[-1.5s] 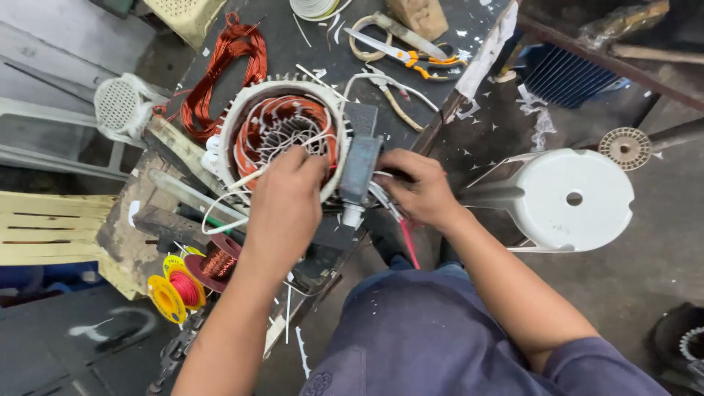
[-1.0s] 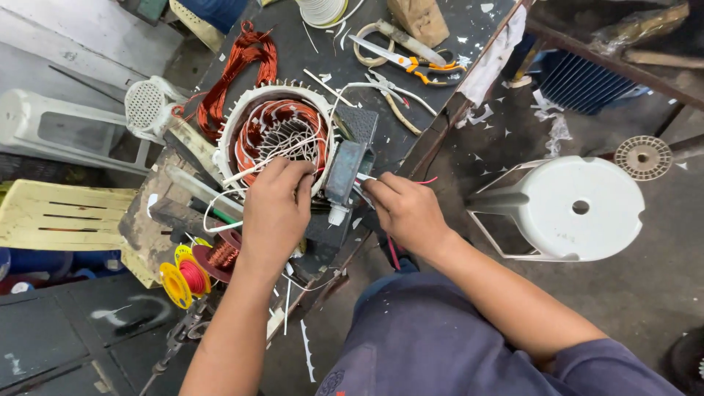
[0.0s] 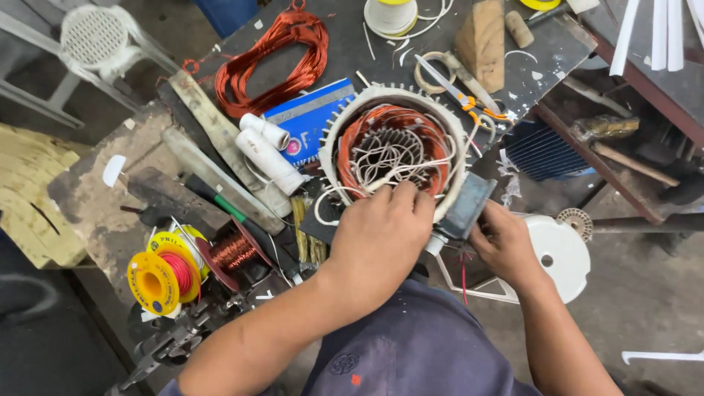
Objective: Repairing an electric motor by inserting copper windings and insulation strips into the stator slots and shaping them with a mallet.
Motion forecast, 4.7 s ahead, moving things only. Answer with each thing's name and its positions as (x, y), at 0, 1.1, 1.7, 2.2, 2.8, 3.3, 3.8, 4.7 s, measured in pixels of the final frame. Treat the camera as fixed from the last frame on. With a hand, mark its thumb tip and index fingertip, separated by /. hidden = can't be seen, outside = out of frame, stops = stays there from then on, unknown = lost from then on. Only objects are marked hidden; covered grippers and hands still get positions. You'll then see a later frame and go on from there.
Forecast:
bunch of red and white lead wires: (464, 262) (471, 272) (476, 251) (477, 260) (478, 260) (475, 239) (487, 245) hidden
left hand: (409, 210)/(413, 211) (432, 208)/(435, 215) (394, 208)/(397, 210) (395, 216)/(408, 217) (413, 224)/(408, 212) (418, 223)/(414, 211) (419, 226)/(417, 213) (375, 228)/(390, 226)
right hand: (469, 221)/(475, 220) (468, 252)/(487, 254) (482, 250)/(481, 253) (490, 263)/(492, 267) (489, 256)/(480, 242) (499, 235)/(488, 222) (503, 270)/(469, 251) (447, 236)/(432, 209)

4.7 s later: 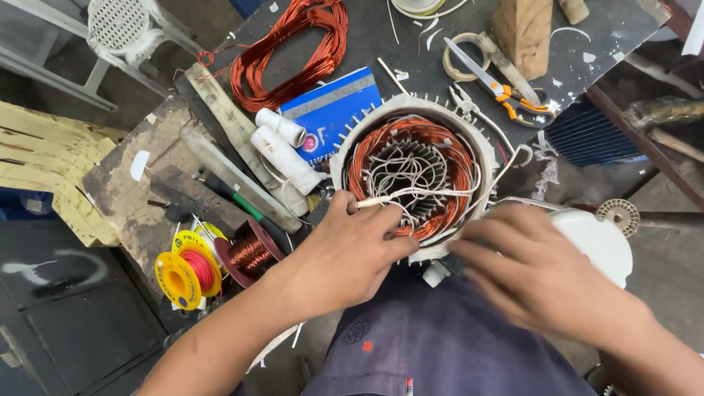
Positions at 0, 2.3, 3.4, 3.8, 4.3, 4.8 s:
white-sleeved lead wire with red tip: (507, 165) (507, 165) (507, 165) (507, 165) (491, 129) (580, 181)
left hand: (387, 254)/(404, 251) outside (364, 199)/(356, 196) (372, 209)/(358, 208) (359, 223)/(353, 193) (472, 278)/(463, 239)
right hand: (464, 275)/(450, 243) (458, 240)/(453, 207) (449, 242)/(436, 220) (462, 237)/(444, 216) (515, 120)/(496, 103) (502, 272)/(474, 250)

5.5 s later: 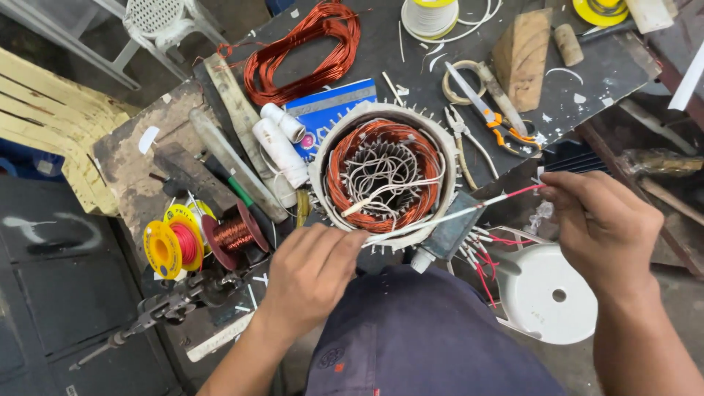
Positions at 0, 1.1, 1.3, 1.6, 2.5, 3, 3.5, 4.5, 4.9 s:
white-sleeved lead wire with red tip: (445, 218) (319, 237) (319, 242) (302, 239) (330, 227) (402, 227) (419, 232) (387, 211) (392, 211)
bunch of red and white lead wires: (482, 249) (482, 249) (482, 249) (482, 249) (482, 232) (460, 237) (485, 267) (478, 269) (473, 276)
left hand: (357, 243)/(363, 235) (418, 258)/(419, 234) (413, 251)/(420, 239) (389, 252)/(402, 226) (418, 233)/(425, 222) (405, 236)/(418, 231) (417, 242)/(429, 235) (387, 217)/(398, 211) (395, 211)/(410, 209)
right hand: (550, 185)/(547, 186) (447, 222)/(438, 222) (443, 227)/(435, 223) (477, 216)/(474, 211) (466, 248)/(474, 232) (437, 272)/(451, 240) (458, 253)/(467, 238) (457, 243)/(454, 235) (452, 253)/(453, 244)

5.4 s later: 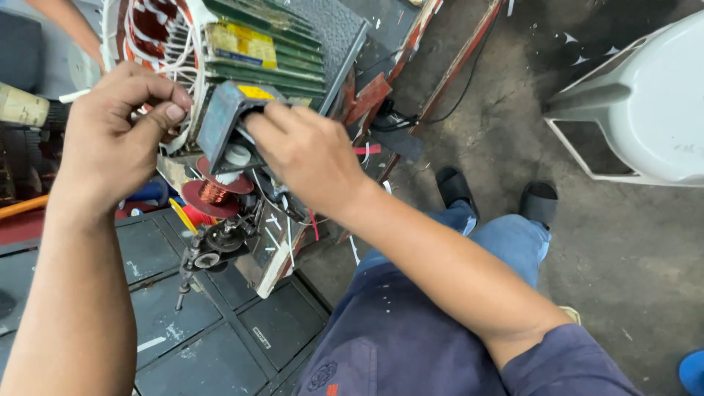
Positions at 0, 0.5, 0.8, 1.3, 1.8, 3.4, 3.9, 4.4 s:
white-sleeved lead wire with red tip: (181, 108) (184, 88) (172, 93) (187, 83) (181, 69) hidden (143, 75) hidden
bunch of red and white lead wires: (357, 154) (353, 149) (354, 147) (343, 131) (350, 123) (257, 116) (370, 135) (362, 151)
left hand: (176, 105)/(185, 102) (184, 87)/(186, 83) (183, 92)/(191, 84) (180, 89)/(184, 87) (192, 66)/(196, 69) unknown
right hand: (257, 129)/(258, 128) (258, 105)/(259, 108) (264, 106)/(256, 104) (283, 132)/(248, 119) (269, 100)/(250, 97) (297, 92)/(292, 97) (281, 124)/(270, 100) (283, 137)/(274, 129)

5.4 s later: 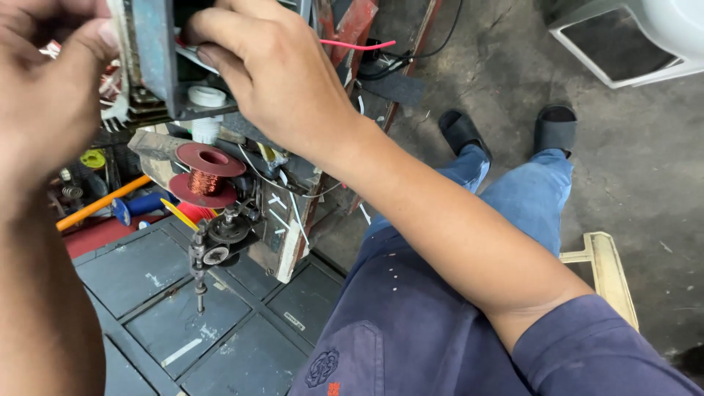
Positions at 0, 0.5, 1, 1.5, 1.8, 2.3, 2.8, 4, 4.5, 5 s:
white-sleeved lead wire with red tip: hidden hidden outside (96, 36) (181, 25) (307, 8) outside (80, 14) (95, 16) (107, 11)
bunch of red and white lead wires: (336, 46) (289, 21) (295, 92) hidden hidden hidden (359, 5) (336, 10) outside outside
left hand: (107, 16)/(115, 23) (43, 24)/outside (60, 80)/(49, 63) (1, 76)/(12, 79) outside outside/(0, 15) outside outside outside/(4, 27) (37, 59)/outside
right hand: (203, 48)/(200, 46) (168, 38)/(168, 34) (284, 19)/(291, 30) (339, 31)/(351, 33) outside outside/(365, 17) outside (367, 21)/(360, 11) outside outside/(289, 8)

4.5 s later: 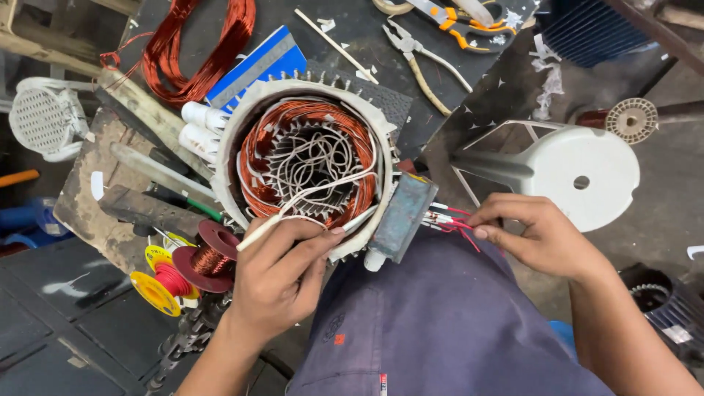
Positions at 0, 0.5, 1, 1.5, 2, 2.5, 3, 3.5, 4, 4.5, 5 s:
white-sleeved lead wire with red tip: (359, 219) (362, 214) (362, 217) (352, 224) (358, 216) (356, 222) (346, 236) (341, 240) (341, 240) hidden hidden
bunch of red and white lead wires: (449, 220) (446, 223) (452, 231) (454, 229) (464, 232) (454, 236) hidden hidden hidden (397, 240) (397, 240)
white wire splice with cream sleeve: (267, 225) (267, 225) (267, 225) (267, 225) (267, 225) (267, 225) (267, 225) (267, 225) (267, 225) (267, 225) (319, 247)
left hand: (321, 246)/(338, 237) (316, 242)/(346, 231) (323, 238)/(340, 237) (324, 247)/(326, 234) (325, 236)/(326, 240) (312, 246)/(323, 232) (290, 256)/(309, 255) (290, 263)/(281, 254) (312, 263)/(298, 258) (277, 278)/(246, 228) (284, 280)/(294, 262)
right hand: (476, 233)/(469, 227) (465, 235)/(465, 239) (470, 231)/(476, 231) (485, 255)/(463, 223) (494, 236)/(488, 232) (476, 248)/(462, 225) (358, 252)/(337, 232) (368, 258)/(341, 234) (364, 254)/(345, 228) (388, 166)/(353, 146) (374, 198)/(352, 206)

